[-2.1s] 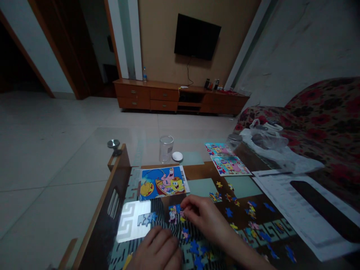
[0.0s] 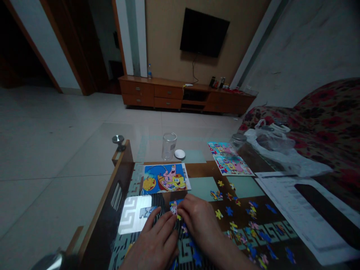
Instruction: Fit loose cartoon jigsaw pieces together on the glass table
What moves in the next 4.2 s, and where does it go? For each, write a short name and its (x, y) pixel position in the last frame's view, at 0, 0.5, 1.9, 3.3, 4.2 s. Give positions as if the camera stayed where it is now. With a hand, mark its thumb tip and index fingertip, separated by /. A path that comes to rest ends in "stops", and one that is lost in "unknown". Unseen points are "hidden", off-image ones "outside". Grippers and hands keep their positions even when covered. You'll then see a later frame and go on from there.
left hand: (181, 242)/(177, 234) (169, 222)/(172, 223) (178, 232)/(176, 226) (178, 244)/(174, 247) (179, 247)/(175, 250)
right hand: (183, 207)/(179, 214) (189, 213)/(181, 218) (191, 207)/(182, 207) stops

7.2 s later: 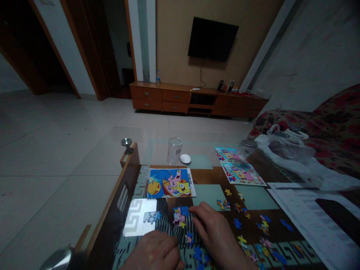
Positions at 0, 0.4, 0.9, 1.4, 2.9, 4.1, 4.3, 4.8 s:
left hand: (181, 255)/(176, 261) (181, 256)/(175, 261) (180, 254)/(176, 260) (180, 255)/(175, 261) (181, 256)/(175, 261) (174, 245)/(174, 247) (174, 245)/(174, 245) (182, 243)/(183, 219)

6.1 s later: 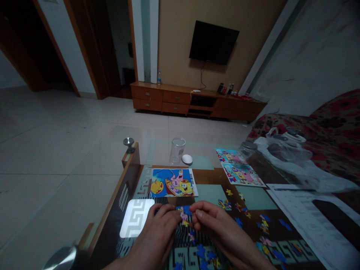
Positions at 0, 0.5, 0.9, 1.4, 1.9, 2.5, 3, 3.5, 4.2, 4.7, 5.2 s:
left hand: (169, 230)/(186, 219) (168, 235)/(189, 220) (171, 229)/(187, 219) (169, 231)/(187, 222) (168, 230)/(186, 221) (173, 233)/(188, 218) (170, 234)/(186, 218) (172, 228)/(186, 212) (178, 246)/(185, 213) (185, 259)/(187, 215) (182, 255)/(187, 214)
right hand: (195, 212)/(190, 212) (194, 212)/(189, 213) (195, 210)/(190, 211) (193, 211)/(191, 213) (194, 217)/(186, 217) (193, 219)/(184, 214) (194, 220)/(184, 214) (193, 220)/(186, 217) (188, 221)/(187, 219) (188, 221)/(185, 218) (188, 221)/(183, 217)

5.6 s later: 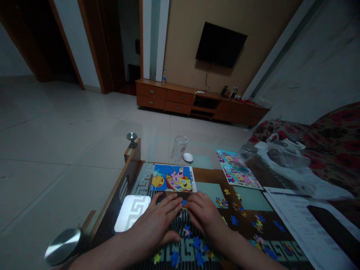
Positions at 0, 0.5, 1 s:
right hand: (188, 209)/(185, 213) (186, 209)/(183, 212) (203, 205)/(198, 205)

